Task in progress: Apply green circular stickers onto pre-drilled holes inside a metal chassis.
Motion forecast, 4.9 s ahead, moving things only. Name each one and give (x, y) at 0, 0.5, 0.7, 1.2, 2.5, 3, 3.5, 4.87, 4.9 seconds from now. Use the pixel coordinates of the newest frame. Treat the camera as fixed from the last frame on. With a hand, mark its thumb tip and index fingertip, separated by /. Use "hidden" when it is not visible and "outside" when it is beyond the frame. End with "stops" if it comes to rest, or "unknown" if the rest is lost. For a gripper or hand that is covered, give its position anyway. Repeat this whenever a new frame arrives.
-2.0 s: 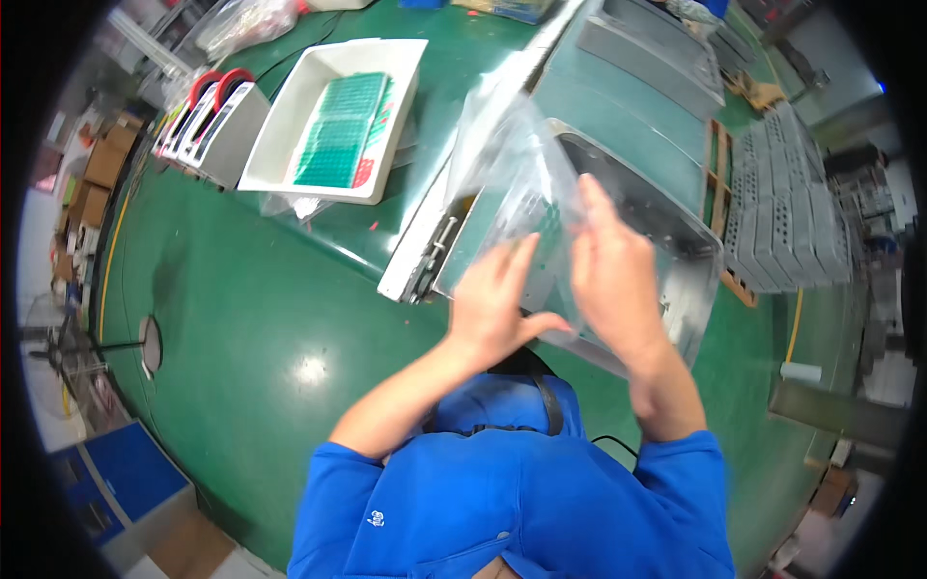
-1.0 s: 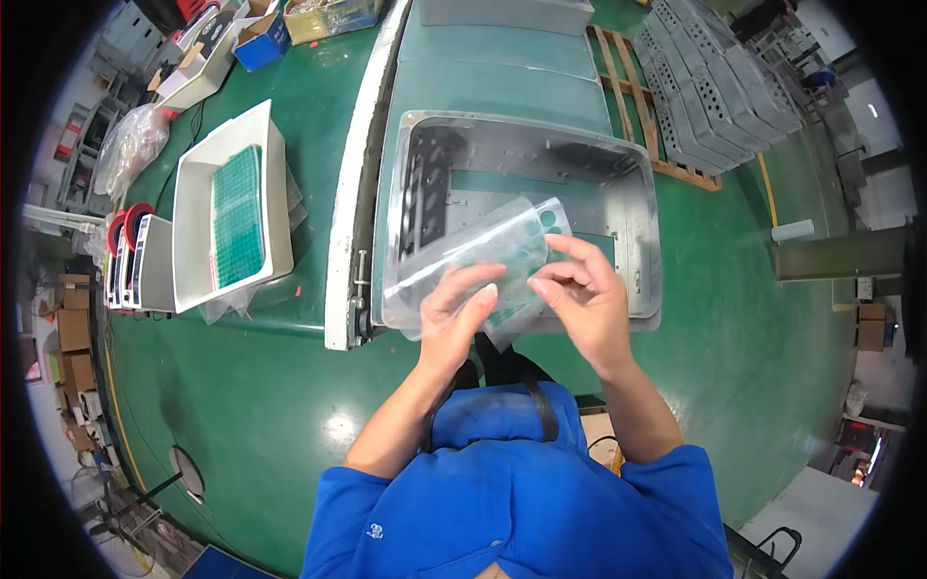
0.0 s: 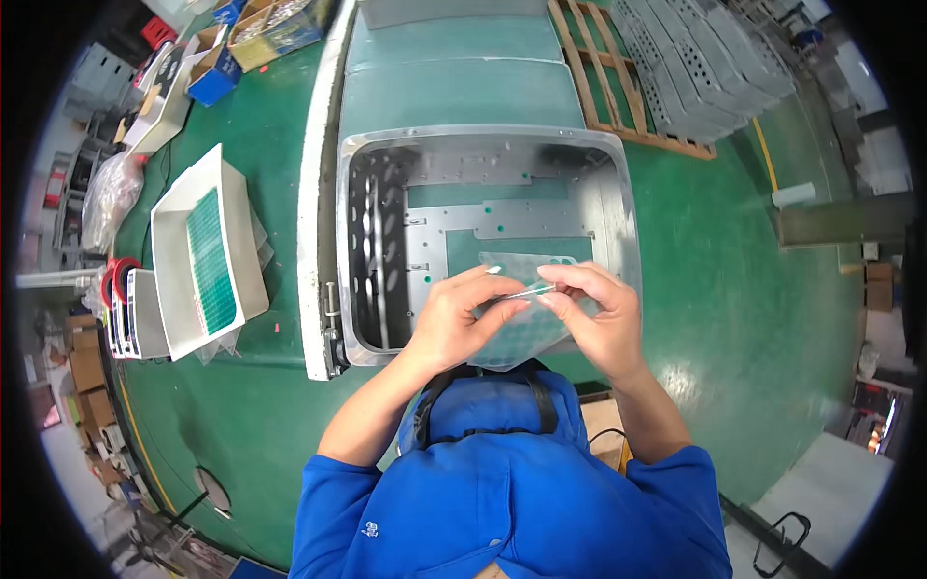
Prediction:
clear, partly used sticker sheet: (519, 311) (529, 292) (518, 285) (504, 271) hidden (453, 269) (453, 269) (225, 239) (220, 247)
left hand: (515, 306)/(515, 291) (528, 287)/(524, 282) (522, 271)/(511, 272) (500, 262)/(501, 257) unknown
right hand: (549, 303)/(545, 276) (557, 286)/(556, 273) (551, 276)/(548, 262) (528, 266)/(532, 259) (594, 285)/(595, 284) (592, 288)/(592, 286) (590, 286)/(593, 286) (454, 363)/(473, 355) (454, 361)/(473, 354)

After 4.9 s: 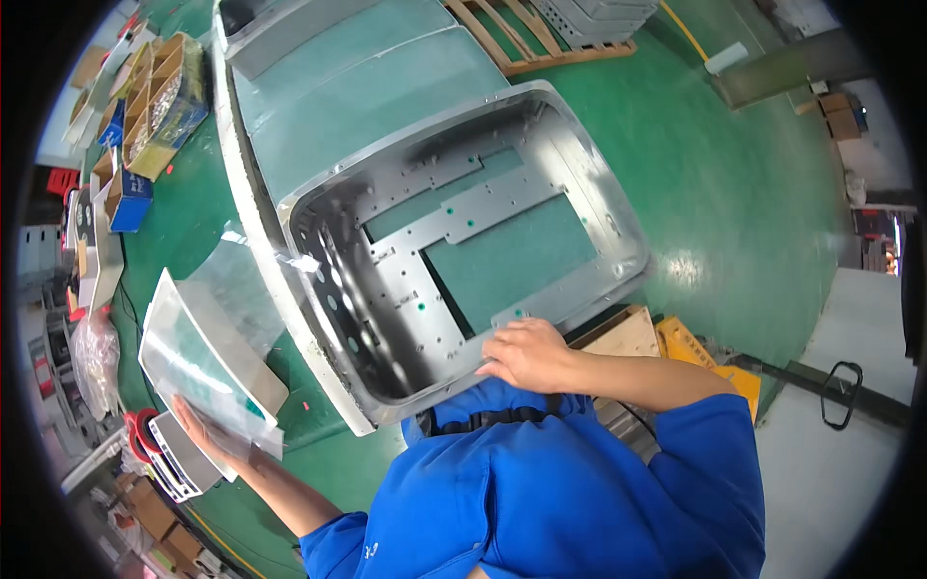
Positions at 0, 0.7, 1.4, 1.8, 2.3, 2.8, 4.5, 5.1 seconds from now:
metal chassis: (466, 250) (385, 156) (433, 205) (422, 189) stops
clear, partly used sticker sheet: (217, 369) (179, 234) (178, 326) (202, 476) (189, 411) (175, 503) (255, 377) (254, 376)
white plastic bin: (206, 366) (206, 366) (206, 366) (206, 366) (184, 365) (209, 362) stops
full green dot sticker sheet: (206, 384) (206, 384) (206, 384) (206, 384) (167, 364) (205, 378) (210, 347) (201, 349)
left hand: (180, 409)/(174, 390) (237, 274)/(245, 267) (161, 353)/(162, 354) (207, 499)/(205, 502) (199, 407)/(199, 407) (188, 517)/(179, 518) (238, 367)/(225, 353) (237, 364)/(223, 351)
right hand: (484, 372)/(498, 357) (555, 47)/(534, 52) (524, 49)/(515, 46) (269, 461)/(224, 428) (186, 427)/(183, 422) (264, 426)/(256, 407) (210, 296)/(216, 284) (207, 288)/(209, 281)

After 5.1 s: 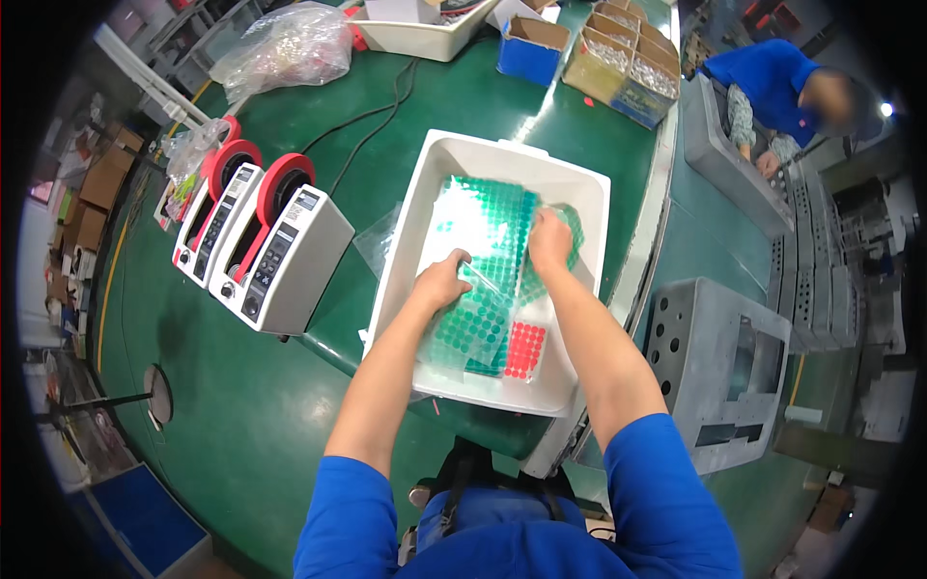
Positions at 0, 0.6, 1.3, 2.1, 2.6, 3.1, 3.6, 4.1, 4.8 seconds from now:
clear, partly used sticker sheet: (466, 318) (466, 320) (464, 311) (713, 544) (711, 548) (727, 469) (744, 418) (744, 366) (743, 361)
full green dot sticker sheet: (485, 246) (477, 249) (616, 125) (761, 543) (728, 548) (721, 510) (749, 458) (754, 405) (753, 398)
left hand: (467, 290)/(463, 262) (468, 289)/(462, 262) (448, 271)/(459, 246) (729, 525)/(723, 524) (711, 543)/(726, 519) (710, 484)/(710, 481) (735, 427)/(733, 423) (737, 373)/(732, 372) (736, 374)/(732, 371)
right hand: (536, 218)/(540, 216) (522, 224)/(525, 224) (719, 114)/(724, 121) (744, 540)/(771, 503) (720, 540)/(723, 528) (731, 487)/(730, 479) (750, 423)/(753, 418) (761, 340)/(762, 338) (751, 323)/(750, 322)

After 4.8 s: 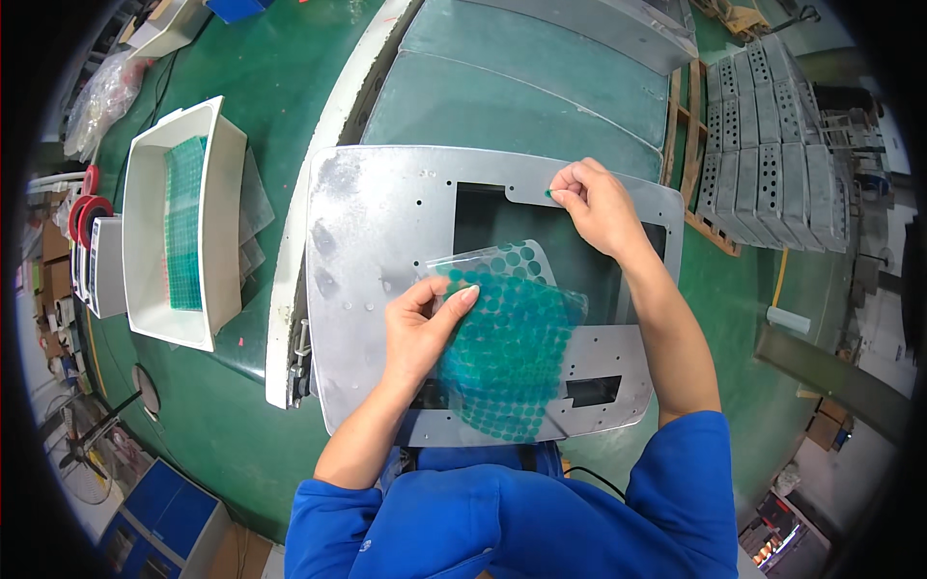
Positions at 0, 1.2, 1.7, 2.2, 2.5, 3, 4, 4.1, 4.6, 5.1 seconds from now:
clear, partly used sticker sheet: (500, 268) (407, 322) (377, 337) (388, 330) (387, 331) (401, 383) (477, 383) (475, 383) (471, 383) (443, 402)
full green dot sticker sheet: (504, 347) (437, 406) (407, 409) (412, 404) (410, 405) (431, 449) (478, 448) (476, 449) (471, 449) (453, 469)
left hand: (472, 294)/(470, 287) (400, 361)/(389, 360) (363, 363)/(358, 369) (365, 362)/(363, 363) (364, 363)/(362, 359) (382, 417)/(375, 413) (450, 405)/(434, 417) (447, 406)/(430, 420) (442, 407)/(431, 415) (422, 437)/(410, 439)
right hand: (560, 193)/(559, 192) (464, 339)/(458, 324) (433, 297)/(432, 293) (441, 250)/(443, 249) (439, 252)/(442, 244) (447, 400)/(446, 384) (547, 335)/(548, 332) (545, 329)/(545, 328) (541, 325)/(543, 323) (499, 424)/(500, 412)

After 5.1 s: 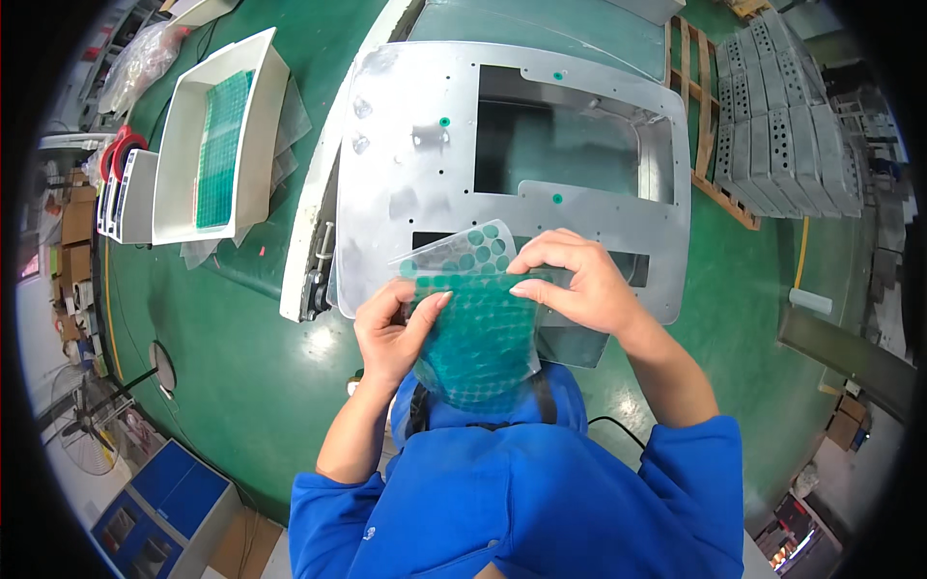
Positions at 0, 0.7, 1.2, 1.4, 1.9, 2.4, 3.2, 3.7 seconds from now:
clear, partly used sticker sheet: (466, 253) (470, 277) (474, 264) (476, 263) (463, 271) (509, 299) (521, 282) (520, 291)
full green dot sticker sheet: (475, 337) (464, 358) (477, 344) (478, 343) (468, 356) (497, 383) (502, 366) (500, 369)
left hand: (442, 297)/(429, 301) (444, 303)/(434, 308) (444, 291)/(439, 293) (443, 291)/(438, 293) (429, 307)/(422, 304) (469, 326)/(464, 318) (485, 302)/(475, 301) (490, 312)/(476, 315)
right hand: (526, 276)/(527, 261) (517, 301)/(519, 296) (553, 225)/(554, 224) (552, 224)/(553, 224) (543, 245)/(549, 235) (559, 341)/(560, 337) (586, 312)/(590, 303) (559, 334)/(565, 322)

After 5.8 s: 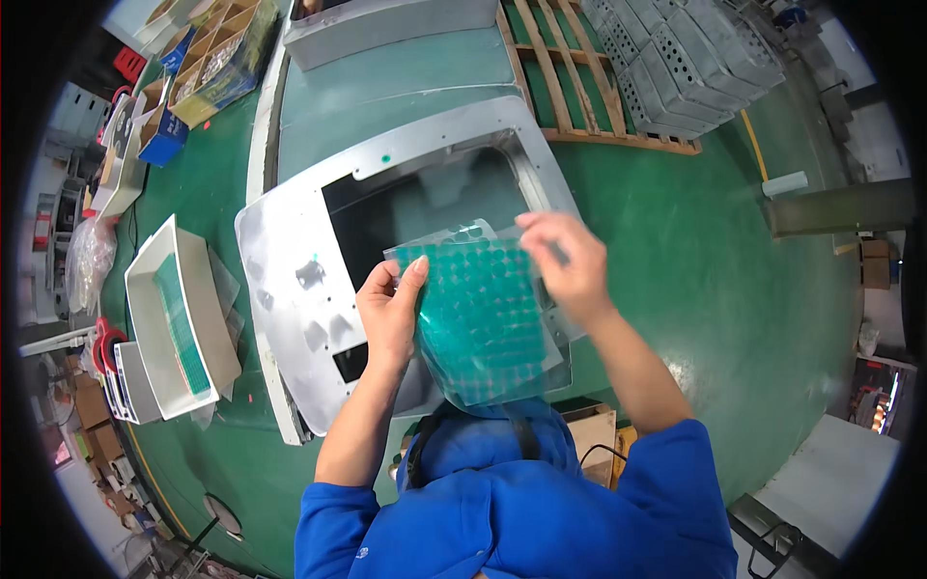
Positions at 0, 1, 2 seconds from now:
clear, partly used sticker sheet: (461, 239) (452, 218) (297, 377)
full green dot sticker sheet: (478, 321) (476, 289) (339, 409)
left hand: (420, 262)/(416, 273) (417, 243)/(414, 251) (280, 417)/(283, 422)
right hand: (536, 235)/(541, 232) (548, 173)/(548, 171) (469, 331)/(465, 308)

